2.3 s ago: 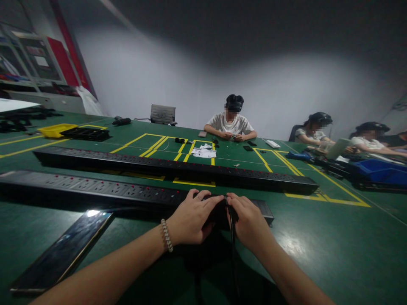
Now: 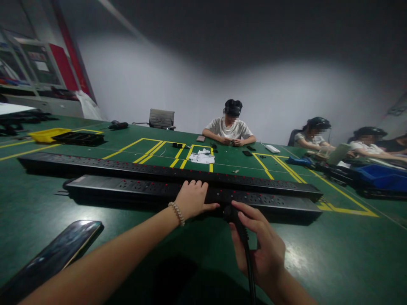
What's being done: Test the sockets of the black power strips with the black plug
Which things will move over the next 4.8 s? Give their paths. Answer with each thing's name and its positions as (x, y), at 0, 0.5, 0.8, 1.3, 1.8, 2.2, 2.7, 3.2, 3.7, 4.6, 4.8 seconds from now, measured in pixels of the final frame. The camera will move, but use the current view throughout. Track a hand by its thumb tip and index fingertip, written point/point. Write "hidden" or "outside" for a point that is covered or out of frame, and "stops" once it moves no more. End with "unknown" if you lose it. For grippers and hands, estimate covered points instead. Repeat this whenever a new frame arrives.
shorter black power strip: (196, 197) (213, 194) (214, 194) (214, 191) stops
longer black power strip: (179, 175) (179, 175) (179, 175) (183, 173) (181, 169) (181, 162) (179, 162) (193, 200) (210, 225) (251, 224) (254, 226)
black plug with cable: (230, 213) (227, 212) (229, 213) (220, 219) (225, 219) (226, 216) (226, 217) (225, 229) hidden hidden hidden
left hand: (220, 204)/(207, 190) (237, 197)/(222, 186) (229, 188)/(220, 181) (206, 182)/(208, 169) (203, 181)/(209, 168) (200, 172)/(211, 158) (199, 173)/(219, 152) (208, 214)/(230, 187) (229, 239)/(238, 212) (278, 241)/(271, 214) (244, 231)/(237, 205)
right hand: (236, 227)/(236, 217) (233, 225)/(231, 216) (235, 226)/(234, 216) (224, 229)/(219, 217) (223, 220)/(218, 214) (223, 217)/(219, 212) (224, 219)/(217, 215) (226, 235)/(215, 231) (233, 276)/(216, 265) (248, 274)/(233, 267) (252, 272)/(237, 266)

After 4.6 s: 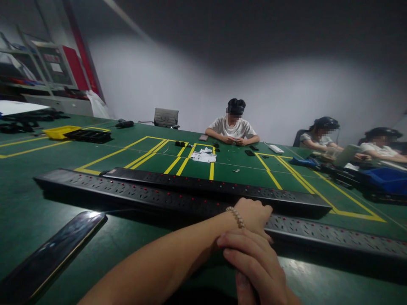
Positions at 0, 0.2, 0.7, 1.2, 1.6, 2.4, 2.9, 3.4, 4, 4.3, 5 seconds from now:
longer black power strip: (239, 218) (239, 218) (242, 219) (271, 222) (263, 218) (279, 223) (291, 226) (281, 228) (257, 227) (249, 230) (252, 233)
black plug with cable: hidden hidden hidden (235, 243) (233, 235) (238, 217) (241, 208) (220, 206) (214, 207) (213, 208) (210, 208)
left hand: (274, 240)/(268, 213) (240, 228)/(235, 203) (223, 224)/(211, 203) (287, 230)/(265, 208) (226, 220)/(212, 201) unknown
right hand: (237, 266)/(222, 258) (241, 265)/(226, 257) (240, 268)/(223, 258) (245, 255)/(233, 244) (249, 250)/(235, 231) unknown

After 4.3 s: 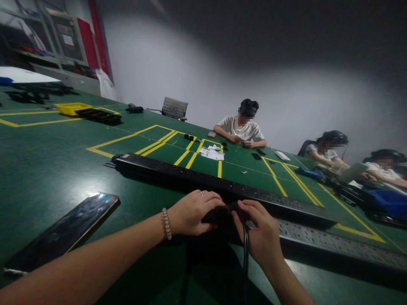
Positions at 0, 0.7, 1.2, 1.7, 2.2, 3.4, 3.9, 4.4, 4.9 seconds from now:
longer black power strip: (324, 244) (329, 245) (332, 247) (338, 251) (334, 250) (331, 249) (331, 247) (323, 245) (323, 246)
black plug with cable: (234, 208) (230, 208) (230, 210) (230, 211) (230, 210) (253, 201) (252, 204) (238, 206) (233, 206)
left hand: (214, 225)/(225, 206) (214, 225)/(225, 206) (213, 224)/(227, 204) (213, 225)/(229, 205) (214, 224)/(229, 200) (214, 226)/(229, 201) (215, 227)/(222, 196) (210, 221)/(217, 192) (214, 220)/(224, 199)
right hand: (236, 211)/(235, 205) (232, 211)/(229, 205) (233, 215)/(228, 209) (234, 219)/(227, 208) (233, 220)/(228, 208) (250, 213)/(250, 213) (252, 210)/(258, 206) (242, 213)/(243, 206) (238, 213)/(235, 205)

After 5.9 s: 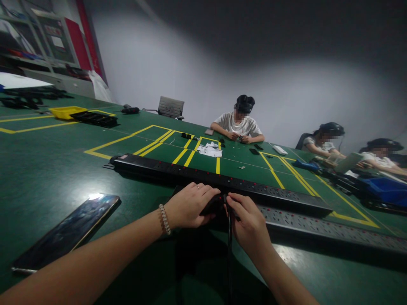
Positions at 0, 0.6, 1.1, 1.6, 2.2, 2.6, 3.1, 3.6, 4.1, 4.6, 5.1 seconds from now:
longer black power strip: (312, 232) (313, 233) (317, 233) (317, 232) (316, 232) (315, 232) (311, 232) (310, 230) (312, 231) (303, 229) (303, 229)
black plug with cable: (225, 199) (224, 202) (224, 203) (225, 203) (225, 201) (225, 201) (226, 200) (244, 194) (243, 196) (232, 199) (228, 199)
right hand: (230, 207)/(223, 199) (230, 208)/(221, 205) (226, 208)/(218, 209) (228, 207)/(223, 203) (228, 208)/(222, 200) (228, 207)/(225, 198) (230, 208)/(223, 199) (244, 201)/(249, 196) (244, 203)/(247, 194) (237, 206)/(234, 196) (232, 207)/(227, 196)

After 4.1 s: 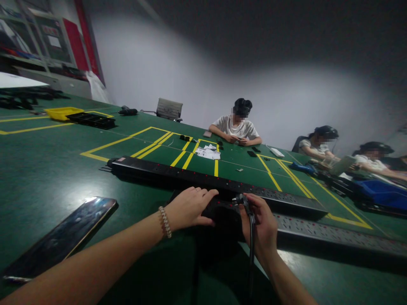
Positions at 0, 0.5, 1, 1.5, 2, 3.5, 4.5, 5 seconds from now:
longer black power strip: (308, 233) (300, 232) (299, 232) (299, 232) (300, 232) (299, 230) (296, 229) (289, 226)
black plug with cable: (242, 199) (230, 202) (227, 202) (224, 203) (223, 206) (223, 204) (243, 199) (244, 200)
left hand: (214, 224)/(217, 193) (206, 218)/(214, 194) (209, 219)/(218, 195) (209, 219)/(218, 195) (207, 218)/(218, 195) (211, 218)/(224, 196) (219, 224)/(218, 192) (200, 214)/(205, 187)
right hand: (243, 206)/(246, 197) (235, 209)/(233, 199) (230, 210)/(226, 199) (229, 212)/(219, 200) (227, 213)/(219, 204) (227, 212)/(219, 204) (245, 208)/(248, 205) (246, 207)/(249, 204)

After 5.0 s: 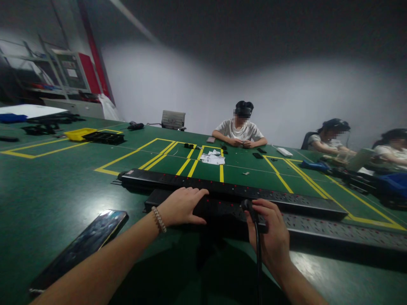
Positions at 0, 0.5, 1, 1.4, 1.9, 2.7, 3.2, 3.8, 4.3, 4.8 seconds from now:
black plug with cable: (247, 205) (230, 205) (223, 202) (221, 203) (219, 204) stops
left hand: (205, 222)/(209, 194) (214, 221)/(217, 194) (214, 221)/(217, 195) (215, 220)/(217, 194) (214, 221)/(217, 195) (213, 222)/(217, 195) (214, 221)/(217, 196) (214, 220)/(216, 196) (213, 221)/(216, 202) (215, 220)/(216, 204)
right hand: (250, 212)/(253, 208) (235, 212)/(234, 204) (228, 211)/(223, 201) (226, 211)/(219, 200) (225, 215)/(217, 203) (226, 213)/(214, 201) (227, 212)/(217, 203) (227, 213)/(217, 204) stops

